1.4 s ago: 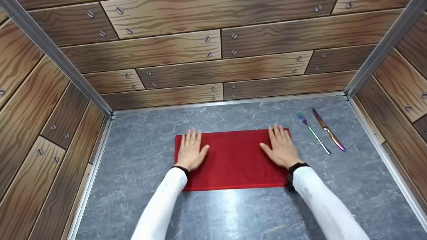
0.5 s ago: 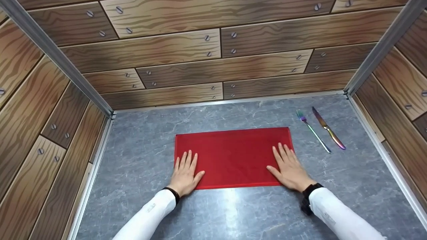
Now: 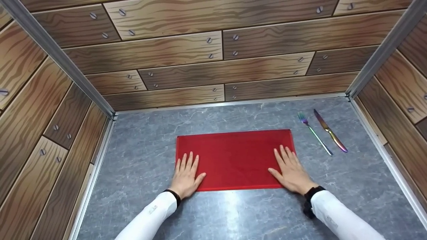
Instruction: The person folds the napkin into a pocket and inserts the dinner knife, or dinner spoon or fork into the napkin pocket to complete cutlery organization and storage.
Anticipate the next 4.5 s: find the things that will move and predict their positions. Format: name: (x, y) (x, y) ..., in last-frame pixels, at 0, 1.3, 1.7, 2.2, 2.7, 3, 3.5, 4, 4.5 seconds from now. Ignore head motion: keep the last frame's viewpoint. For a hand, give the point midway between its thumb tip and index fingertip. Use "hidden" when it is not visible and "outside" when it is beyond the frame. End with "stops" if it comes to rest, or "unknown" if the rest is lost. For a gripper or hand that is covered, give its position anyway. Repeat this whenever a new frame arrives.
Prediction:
right hand: (276, 161) (298, 132) (294, 131) (292, 134) (292, 132) (292, 132) (290, 132) (293, 131) (296, 128)

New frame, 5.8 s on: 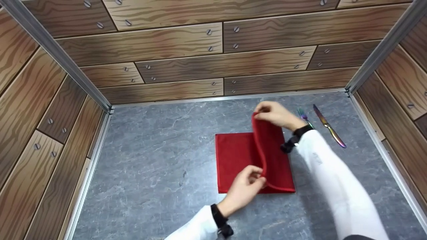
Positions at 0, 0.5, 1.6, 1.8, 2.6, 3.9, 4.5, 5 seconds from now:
red cloth napkin: (256, 159) (250, 164) stops
left hand: (269, 178) (240, 188) (223, 185) (224, 186) (228, 160) (228, 160) (228, 160) (233, 150)
right hand: (260, 119) (231, 131) (227, 137) (228, 137) (227, 137) (266, 136) stops

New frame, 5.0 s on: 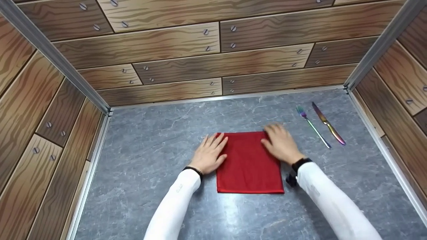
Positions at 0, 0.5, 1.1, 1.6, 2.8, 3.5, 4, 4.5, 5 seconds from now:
red cloth napkin: (249, 163) (248, 162) (243, 162) (239, 161) stops
right hand: (268, 136) (264, 144) unknown

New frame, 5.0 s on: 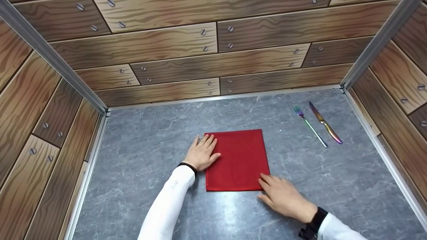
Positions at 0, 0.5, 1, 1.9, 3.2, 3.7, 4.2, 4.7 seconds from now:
left hand: (225, 149) (222, 150) (213, 163) (217, 189) (218, 189) (223, 184) (251, 182) (264, 181)
right hand: (263, 189) (266, 189) (271, 172) (260, 144) (258, 137) (263, 142) (273, 160) (281, 174)

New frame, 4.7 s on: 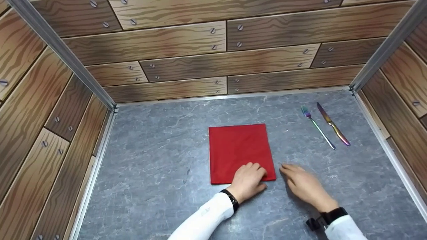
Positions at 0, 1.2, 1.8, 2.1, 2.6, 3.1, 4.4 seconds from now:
left hand: (269, 181) (254, 157) (231, 144) (224, 141) (220, 141) stops
right hand: (287, 174) (272, 184) stops

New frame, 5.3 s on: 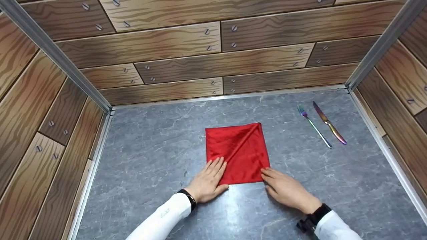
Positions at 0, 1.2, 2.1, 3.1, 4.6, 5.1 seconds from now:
right hand: (267, 182) (242, 155) unknown

